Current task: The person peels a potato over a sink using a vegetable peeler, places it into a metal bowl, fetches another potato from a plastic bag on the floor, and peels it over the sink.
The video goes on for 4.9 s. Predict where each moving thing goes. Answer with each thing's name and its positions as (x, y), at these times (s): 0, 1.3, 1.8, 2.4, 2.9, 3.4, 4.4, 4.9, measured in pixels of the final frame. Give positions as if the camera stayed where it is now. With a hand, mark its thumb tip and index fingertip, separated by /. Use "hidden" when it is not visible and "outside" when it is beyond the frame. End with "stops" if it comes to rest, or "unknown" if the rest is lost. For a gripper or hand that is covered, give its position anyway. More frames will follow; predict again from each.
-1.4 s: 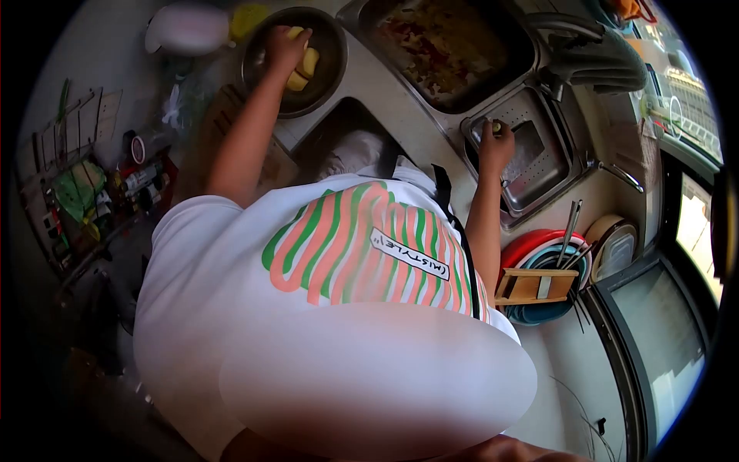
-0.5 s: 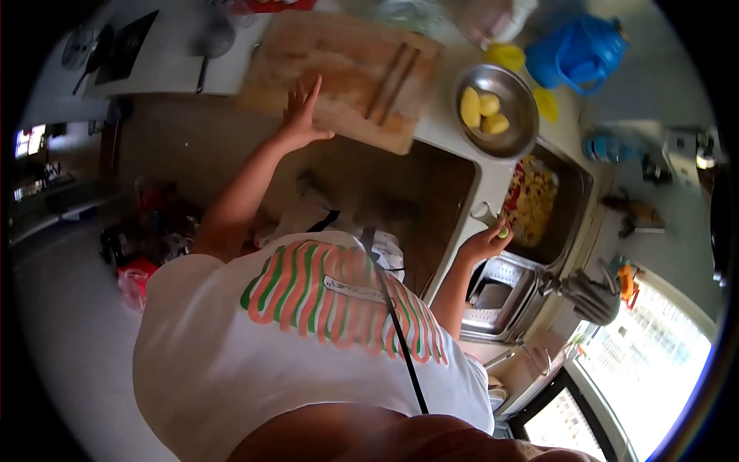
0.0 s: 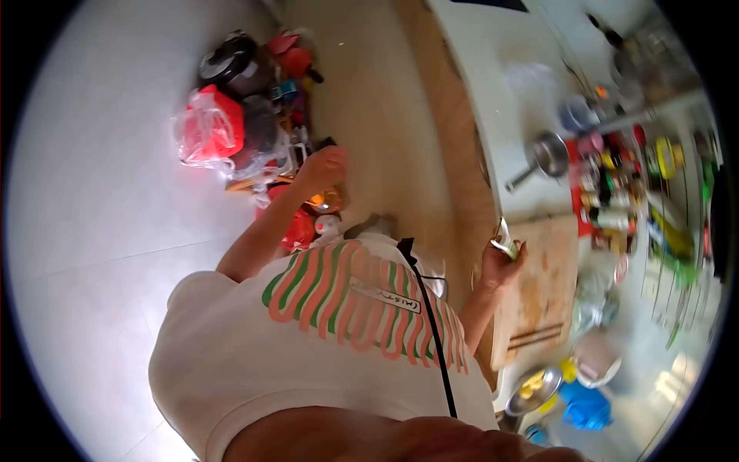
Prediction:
green-handled vegetable peeler: (506, 240) outside (286, 27) (277, 23) (270, 19) hidden hidden hidden
red plastic bag: hidden (280, 26) (294, 51) (288, 57) (282, 40) stops
red tote bag with handles: hidden (266, 24) (266, 36) (271, 45) (274, 24) (278, 19) (281, 21) hidden
clear plastic bag with red print: hidden (270, 69) (270, 69) (263, 58) (259, 32) stops
left hand: (345, 173)/(344, 156) (285, 28)/(278, 35) (275, 58)/(278, 70) (290, 63)/(289, 65) (291, 52)/(289, 53) (291, 85)/(291, 89) (289, 71)/(283, 75) (289, 72)/(285, 76)
right hand: (525, 245)/(518, 249) outside (287, 28)/(277, 31) (278, 56)/(279, 56) (270, 25)/(268, 27) (271, 25)/(271, 25) stops

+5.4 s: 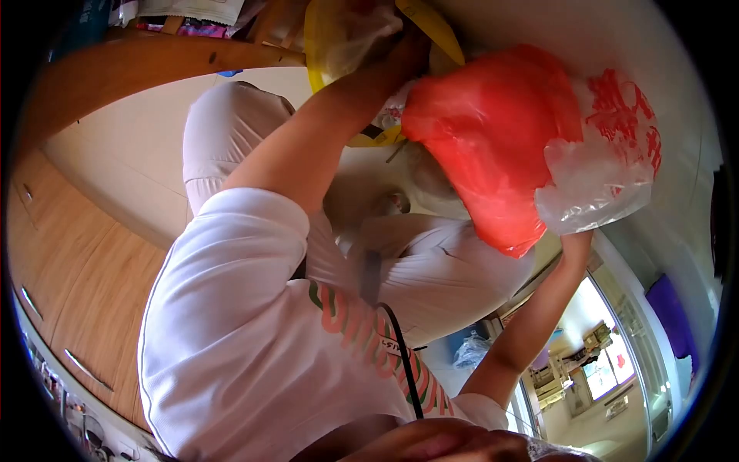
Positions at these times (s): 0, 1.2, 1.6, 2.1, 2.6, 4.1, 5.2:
red plastic bag: (491, 144) (346, 107) (346, 107) hidden hidden hidden hidden
right hand: (555, 205)/(565, 189) (463, 214)/(482, 208) unknown

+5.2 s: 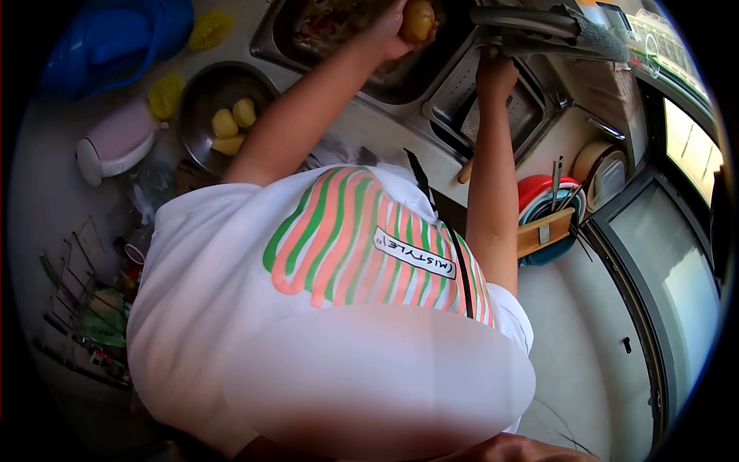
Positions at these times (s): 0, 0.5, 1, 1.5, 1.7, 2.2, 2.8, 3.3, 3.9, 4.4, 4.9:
green-handled vegetable peeler: (494, 53) (494, 56) (496, 60) (495, 61) (495, 61) (489, 79) (491, 65) (482, 68) (410, 45) (438, 9) (375, 26)
large oval potato: (417, 21) (421, 23) (428, 26) (435, 31) (429, 34) (418, 29) (432, 22) (388, 45) (365, 61) (337, 65) (342, 60)
left hand: outside/(427, 8) outside/(430, 11) outside/(439, 10) (444, 5)/(446, 16) (440, 11)/(439, 13) outside/(431, 10) outside/(437, 12) (374, 18)/(396, 35) (335, 30)/(378, 43) (305, 37)/(337, 44) (311, 36)/(339, 39)
right hand: (481, 47)/(492, 42) (484, 49)/(490, 44) (484, 55)/(491, 48) (486, 55)/(488, 47) (486, 55)/(488, 48) (499, 56)/(492, 54) (494, 49)/(487, 48) (502, 81)/(479, 82) (387, 31)/(396, 30) (417, 5)/(422, 7) outside/(360, 1)

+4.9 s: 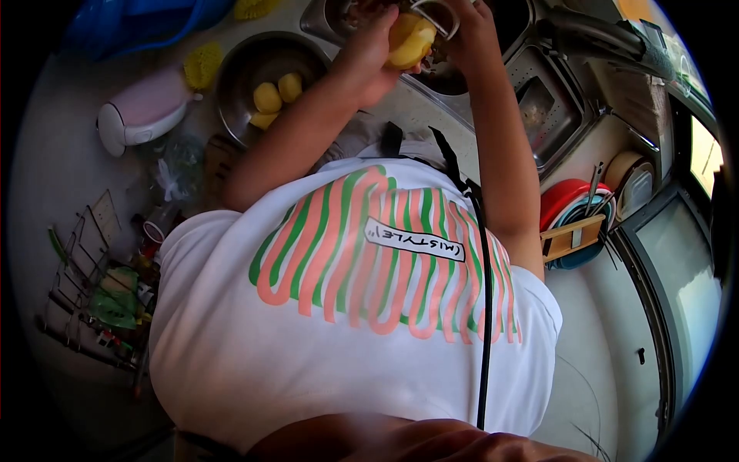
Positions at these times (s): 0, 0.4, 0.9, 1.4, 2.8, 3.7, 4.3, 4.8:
green-handled vegetable peeler: (448, 12) (461, 22) (493, 10) hidden (500, 11) (448, 34) (476, 33) (497, 14)
large oval potato: (410, 40) (402, 38) (421, 52) (414, 44) (419, 51) (416, 44) (414, 44) (415, 54)
left hand: (381, 12)/(407, 19) (385, 4)/(412, 21) (398, 14)/(438, 40) (397, 13)/(424, 34) (396, 13)/(436, 36) (390, 9)/(431, 21) (394, 12)/(429, 21) (390, 22)/(428, 37)
right hand: outside (452, 3)/(447, 3) (468, 1)/(470, 4) outside/(482, 3) outside (431, 8)/(433, 19) (467, 9)/(466, 13) (485, 1)/(490, 7)

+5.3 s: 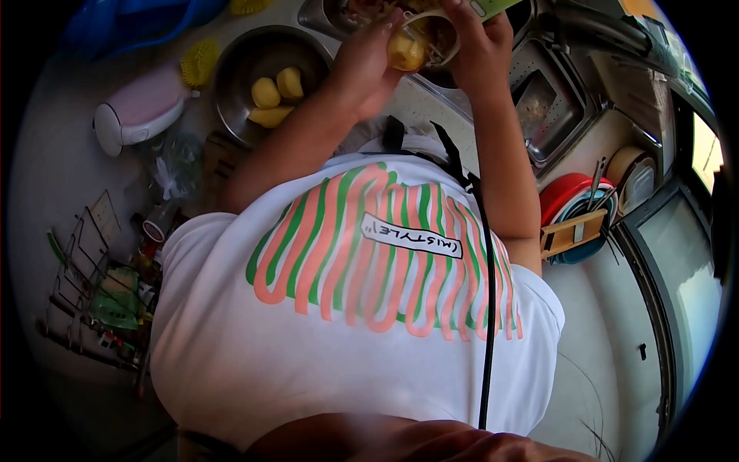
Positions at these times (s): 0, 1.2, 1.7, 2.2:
green-handled vegetable peeler: (460, 18) (495, 1) (481, 8) (466, 16)
large oval potato: (408, 47) (403, 16) (416, 36) (408, 44)
left hand: (381, 7)/(406, 10) outside outside/(428, 22) (394, 8)/(419, 17)
right hand: outside/(451, 2) outside outside outside/(452, 3)

